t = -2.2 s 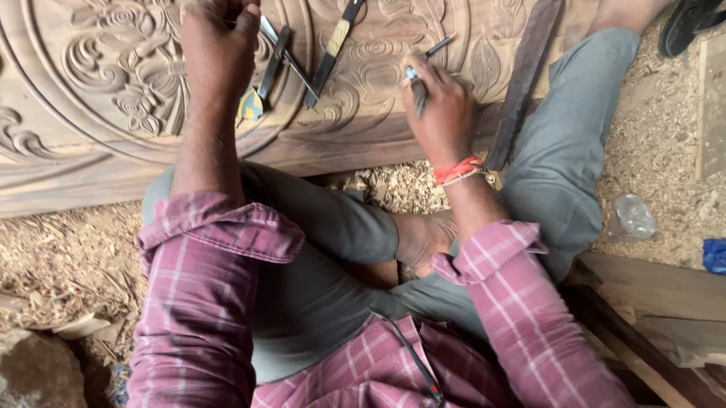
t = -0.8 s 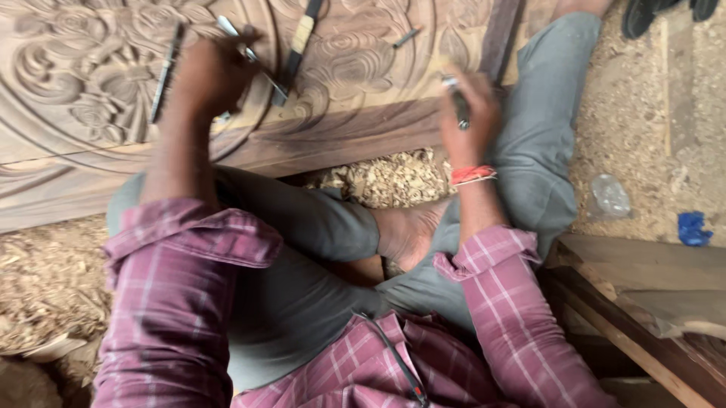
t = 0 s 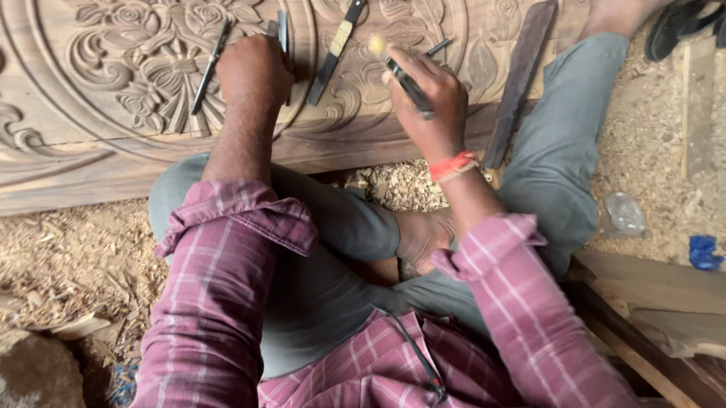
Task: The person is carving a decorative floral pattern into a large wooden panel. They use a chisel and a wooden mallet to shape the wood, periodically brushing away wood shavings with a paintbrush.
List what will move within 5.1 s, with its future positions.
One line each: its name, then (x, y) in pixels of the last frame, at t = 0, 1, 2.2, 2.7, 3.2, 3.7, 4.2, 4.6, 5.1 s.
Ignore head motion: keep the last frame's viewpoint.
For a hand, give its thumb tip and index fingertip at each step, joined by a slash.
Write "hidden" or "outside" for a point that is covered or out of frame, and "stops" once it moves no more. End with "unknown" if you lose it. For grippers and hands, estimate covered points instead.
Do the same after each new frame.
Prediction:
paintbrush with yellow bristles and black handle: (403, 77) (416, 92) (432, 41) (445, 122) (462, 143) (430, 172) (452, 110) (465, 48) (465, 48)
flat black chisel with yellow label: (336, 50) (340, 43) (252, 19) (261, 34) (268, 47) (275, 62) (284, 80) stops
wide chisel with blue and yellow blade: (272, 32) (267, 99) stops
thin steel chisel with shiny end: (284, 45) (288, 72) stops
left hand: (281, 64)/(274, 61) (329, 67)/(313, 60) (252, 49)/(236, 45) (258, 52)/(244, 49) unknown
right hand: (390, 77)/(386, 55) (396, 96)/(398, 69) (417, 45)/(423, 20) (434, 121)/(439, 100) (478, 128)/(482, 117) (441, 164)/(437, 160) (456, 120)/(460, 100) (462, 77)/(467, 53) (502, 149)/(525, 133)

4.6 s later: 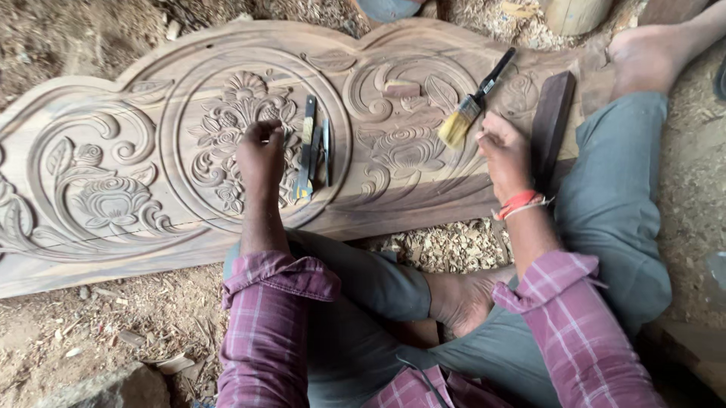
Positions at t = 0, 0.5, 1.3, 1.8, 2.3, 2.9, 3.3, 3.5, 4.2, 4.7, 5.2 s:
long dark wooden mallet stick: (550, 130) (550, 130) (560, 135) (567, 156) (595, 220) (565, 230) (565, 233) (526, 232) (625, 255) (562, 246) (557, 250)
slender dark steel gouge: (286, 142) (286, 142) (290, 150) (307, 150) (490, 188) (487, 208) (483, 211) (483, 213) (491, 203) (492, 209) (487, 214)
left hand: (276, 134)/(275, 126) (248, 144)/(249, 138) (295, 161)/(281, 158) (313, 140)/(309, 139) (475, 194)/(484, 190) (473, 202)/(491, 206) (471, 206)/(489, 209) (467, 209)/(485, 212) (478, 203)/(489, 200) (478, 205)/(494, 205) (475, 208)/(490, 209)
right hand: (475, 131)/(481, 109) (538, 199)/(566, 180) (522, 197)/(570, 168) (537, 189)/(542, 184) (567, 240)/(578, 218) (552, 231)/(592, 207) (554, 237)/(597, 215) (516, 252)/(549, 220) (579, 254)/(613, 230) (533, 255)/(589, 228) (523, 261)/(582, 236)

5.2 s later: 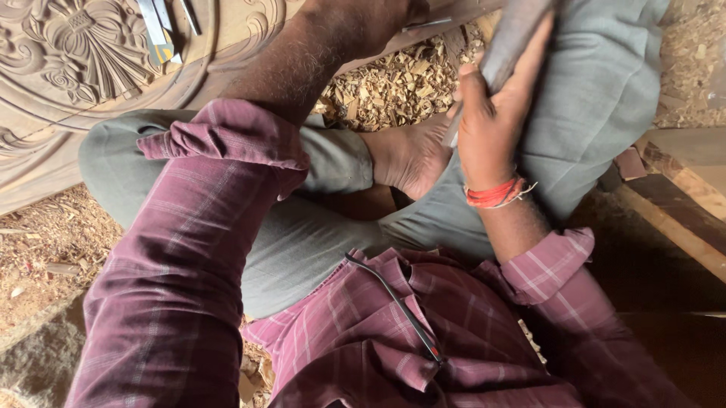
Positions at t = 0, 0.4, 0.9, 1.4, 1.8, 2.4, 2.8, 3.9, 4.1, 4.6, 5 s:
long dark wooden mallet stick: (505, 54) (489, 59) (502, 56) (516, 53) (451, 62) (454, 39) (529, 29) (445, 44) (488, 30) (478, 36) (451, 41)
slender dark steel gouge: (420, 25) (416, 24) (416, 24) (416, 28) (419, 25) (385, 35) (389, 34) (383, 38) stops
left hand: (400, 19)/(422, 15) (399, 21)/(422, 14) (406, 22)/(423, 13) (404, 27)/(415, 19) (413, 30)/(426, 18) (435, 21)/(426, 15) (422, 16)/(414, 14) (416, 22)/(409, 22) (415, 20)/(409, 19) (414, 24)/(408, 27) (411, 26)/(406, 29)
right hand: (459, 79)/(538, 22) (451, 79)/(526, 29) (455, 77)/(533, 27) (463, 71)/(543, 30) (420, 93)/(480, 33) (421, 101)/(479, 39) (453, 89)/(537, 39) (427, 96)/(478, 51) (453, 81)/(505, 42) (446, 84)/(493, 44) (428, 92)/(475, 48)

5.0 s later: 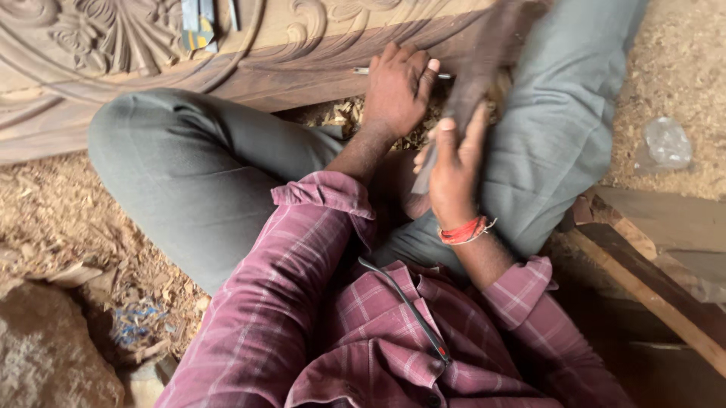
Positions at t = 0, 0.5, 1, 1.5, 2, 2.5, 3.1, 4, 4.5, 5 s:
long dark wooden mallet stick: (471, 85) (466, 84) (472, 84) (473, 87) (474, 89) (485, 88) (515, 89) (503, 87) (506, 86) (496, 85)
slender dark steel gouge: (402, 74) (400, 73) (396, 73) (393, 75) (389, 76) (385, 78) (381, 78) (373, 80) (368, 80) (364, 79)
left hand: (433, 67)/(425, 69) (432, 65)/(422, 68) (429, 65)/(420, 70) (427, 67)/(418, 68) (423, 67)/(414, 72) (418, 68)/(410, 71) (415, 70)/(408, 74) (407, 72)/(398, 82) (403, 73)/(395, 82) (400, 73)/(392, 82)
right hand: (448, 123)/(487, 95) (447, 124)/(478, 98) (453, 121)/(487, 93) (449, 124)/(490, 95) (446, 128)/(488, 99) (447, 131)/(489, 105) (449, 135)/(500, 110) (443, 137)/(490, 111) (439, 140)/(488, 114) (428, 142)/(476, 112)

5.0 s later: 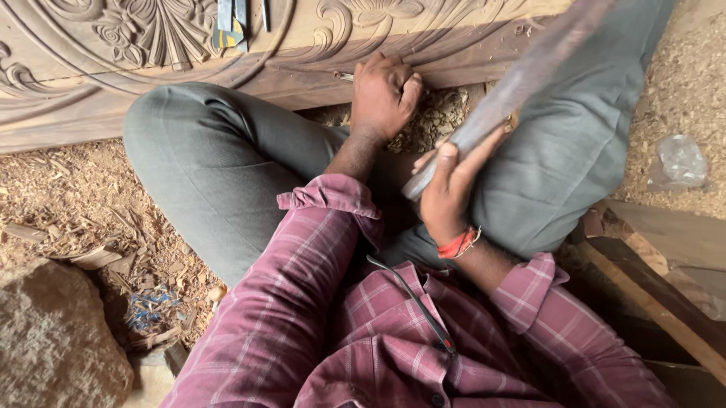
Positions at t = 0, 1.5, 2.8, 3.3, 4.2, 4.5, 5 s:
long dark wooden mallet stick: (510, 93) (432, 84) (536, 72) (551, 68) (577, 51) (609, 60) (540, 42)
slender dark steel gouge: (381, 83) (368, 83) (392, 84) (349, 97) (402, 183) (406, 144) (361, 109)
left hand: (417, 78)/(408, 87) (406, 80)/(397, 86) (437, 107)/(430, 101) (321, 48)/(338, 58) (400, 134)/(405, 125) (413, 155)/(419, 127) (354, 93)/(350, 89)
right hand: (441, 146)/(490, 119) (413, 153)/(457, 120) (489, 102)/(540, 80) (482, 111)/(552, 74) (496, 99)/(572, 67) (519, 99)/(606, 73) (485, 109)/(495, 90)

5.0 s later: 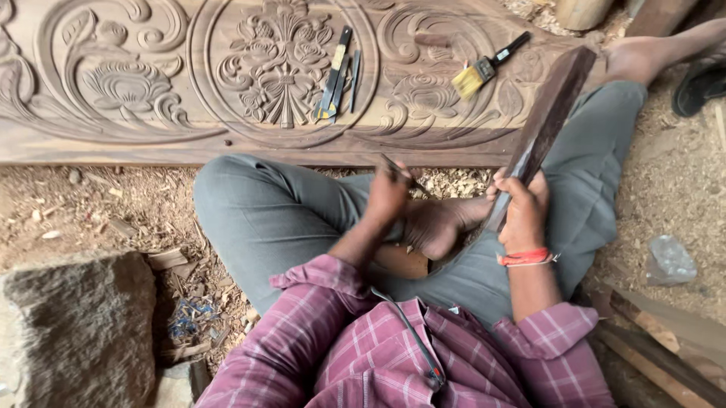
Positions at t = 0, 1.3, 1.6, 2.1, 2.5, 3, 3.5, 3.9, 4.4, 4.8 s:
long dark wooden mallet stick: (542, 134) (516, 159) (509, 167) (462, 173) (455, 177) (448, 175) (442, 188) (435, 190) stops
slender dark steel gouge: (405, 176) (423, 159) (422, 158) (417, 157) (412, 157) (409, 156) (403, 159) (401, 159) stops
left hand: (402, 163)/(398, 161) (449, 164)/(447, 160) (450, 164)/(446, 161) (443, 163)/(443, 161) (439, 163)/(437, 165) (432, 160)/(430, 162) (426, 164)/(425, 165) (425, 164)/(423, 166) stops
right hand: (505, 176)/(512, 164) (487, 184)/(491, 182) (483, 186)/(484, 186) (441, 194)/(445, 196) (432, 202)/(439, 202) (421, 202)/(428, 197) (421, 208)/(427, 208) (410, 211)/(417, 209) (415, 209)/(421, 208) (410, 210)/(415, 209)

